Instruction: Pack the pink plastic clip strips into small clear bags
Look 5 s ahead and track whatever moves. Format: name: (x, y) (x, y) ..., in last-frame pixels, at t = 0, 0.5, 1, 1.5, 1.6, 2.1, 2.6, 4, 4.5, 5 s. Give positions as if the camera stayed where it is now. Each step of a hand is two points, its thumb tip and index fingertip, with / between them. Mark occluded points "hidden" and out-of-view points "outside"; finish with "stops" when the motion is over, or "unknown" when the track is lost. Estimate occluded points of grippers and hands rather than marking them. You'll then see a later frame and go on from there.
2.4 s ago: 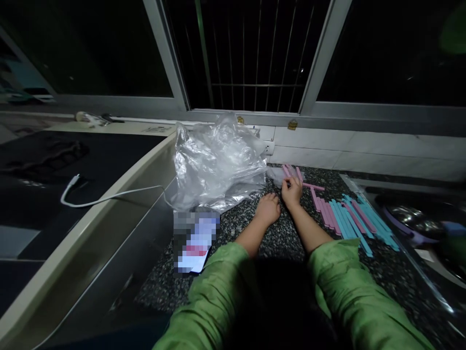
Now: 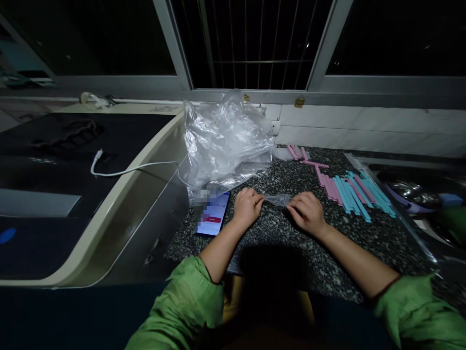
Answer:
small clear zip bag: (277, 200) (273, 201) (273, 206) (274, 210) (275, 212) (276, 210) (280, 213) (276, 223) (272, 211) (272, 213)
left hand: (262, 199)/(262, 197) (251, 192)/(254, 190) (261, 198)/(262, 201) (262, 197)/(265, 199) (263, 197)/(266, 200) (264, 198)/(265, 201) (269, 203)/(269, 202) (278, 210)/(276, 212) (267, 196)/(265, 199) (268, 198)/(266, 200)

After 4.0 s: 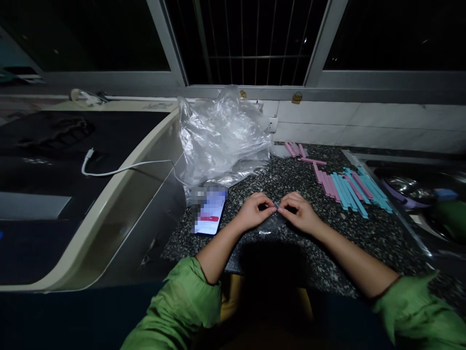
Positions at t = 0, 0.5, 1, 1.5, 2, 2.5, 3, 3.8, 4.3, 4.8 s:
small clear zip bag: (274, 221) (270, 209) (270, 211) (270, 214) (270, 216) (270, 219) (271, 219) (271, 219) (274, 210) (276, 207)
left hand: (275, 207)/(273, 210) (265, 194)/(263, 196) (266, 196)/(263, 197) (267, 197)/(265, 199) (269, 200)/(268, 203) (271, 204)/(269, 205) (271, 204)/(269, 207) (272, 204)/(271, 208) (274, 205)/(272, 204) (273, 206)/(272, 209)
right hand: (279, 208)/(280, 211) (282, 202)/(284, 207) (282, 203)/(284, 209) (282, 203)/(284, 208) (282, 204)/(283, 208) (282, 204)/(283, 209) (281, 205)/(283, 210) (281, 205)/(283, 210) (286, 200)/(288, 206) (288, 199)/(289, 203)

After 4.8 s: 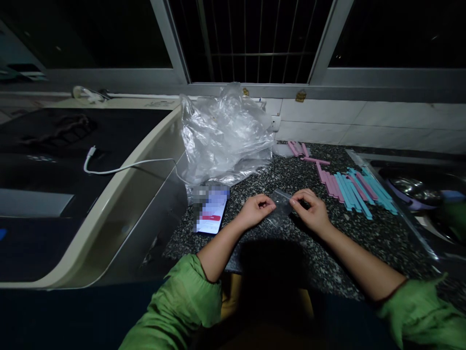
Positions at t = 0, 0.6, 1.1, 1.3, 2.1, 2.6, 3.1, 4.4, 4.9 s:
small clear zip bag: (279, 207) (280, 206) (280, 206) (281, 206) (286, 202) (290, 208) (288, 213) (277, 197) (254, 192)
left hand: (275, 206)/(274, 209) (276, 207)/(275, 210) (276, 208)/(275, 211) (277, 209)/(276, 211) (277, 206)/(273, 212) (279, 207)/(278, 216) (283, 210)/(281, 215) (277, 199)/(270, 201) (250, 193)/(250, 197)
right hand: (291, 199)/(292, 204) (290, 200)/(291, 203) (290, 200)/(292, 204) (290, 200)/(292, 204) (299, 193)/(299, 197) (299, 192)/(300, 198) (291, 198)/(291, 201) (322, 164)/(324, 162) (324, 157)/(325, 155)

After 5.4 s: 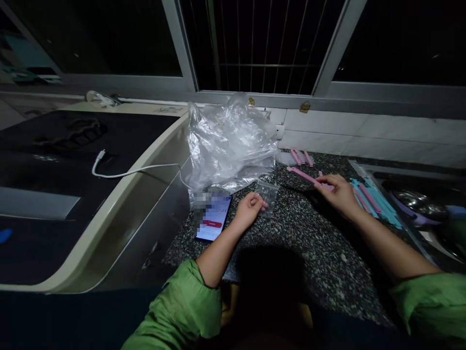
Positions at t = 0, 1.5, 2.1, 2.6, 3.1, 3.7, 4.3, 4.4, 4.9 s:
small clear zip bag: (266, 194) (278, 207) (279, 210) (278, 213) (277, 217) stops
pink plastic clip strip: (307, 178) (281, 211) stops
left hand: (264, 201)/(261, 203) (276, 210)/(275, 203) (277, 207)/(273, 207) (279, 207)/(275, 210) (280, 211)/(277, 208) (270, 198)/(272, 209) stops
right hand: (314, 183)/(313, 182) (290, 219)/(287, 217) (292, 217)/(288, 219) (288, 220)/(288, 214) (292, 216)/(292, 213) (291, 217)/(291, 212) (291, 218)/(288, 212) stops

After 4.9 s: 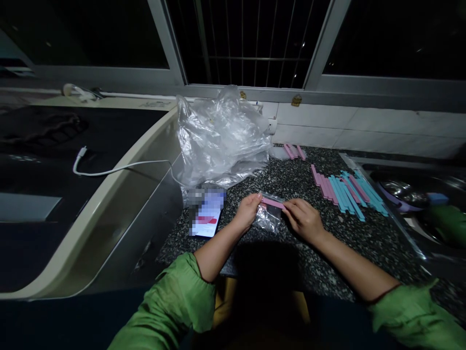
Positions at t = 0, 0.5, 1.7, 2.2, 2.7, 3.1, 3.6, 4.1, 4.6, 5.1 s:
small clear zip bag: (269, 212) (270, 211) (267, 209) (265, 208) (264, 206) (263, 204) (261, 204) (260, 205) (262, 208) (262, 208)
pink plastic clip strip: (273, 202) (274, 202) (276, 200) (279, 201) (286, 202) (292, 203) (294, 201) (295, 203) (292, 207) (293, 208)
left hand: (265, 191)/(265, 203) (265, 192)/(265, 203) (261, 189)/(262, 202) (259, 187)/(260, 200) (257, 185)/(258, 198) (256, 185)/(257, 198) (255, 184)/(255, 198) (254, 184)/(255, 199) (252, 189)/(255, 202) (254, 189)/(256, 204)
right hand: (285, 209)/(280, 206) (286, 209)/(281, 205) (291, 208)/(287, 203) (296, 207)/(294, 203) (297, 207)/(297, 205) (299, 207)/(300, 203) (302, 205)/(303, 202) (301, 206)/(303, 203) (291, 210)/(294, 202) (288, 208)/(288, 206)

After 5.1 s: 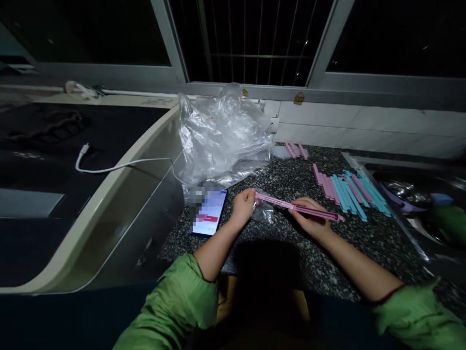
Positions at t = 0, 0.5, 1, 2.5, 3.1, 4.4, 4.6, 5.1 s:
small clear zip bag: (264, 207) (265, 205) (270, 208) (272, 203) (254, 199) stops
pink plastic clip strip: (294, 207) (293, 207) (299, 204) (288, 206) (269, 201) stops
left hand: (255, 188)/(257, 202) (262, 190)/(260, 199) (267, 197)/(264, 194) (269, 196)/(264, 200) (247, 191)/(245, 198) stops
right hand: (289, 207)/(289, 205) (290, 210)/(290, 208) (296, 206)/(297, 205) (285, 207)/(286, 207) (268, 202)/(268, 202) (271, 203)/(272, 201) (276, 202)/(276, 200) (277, 202)/(278, 202)

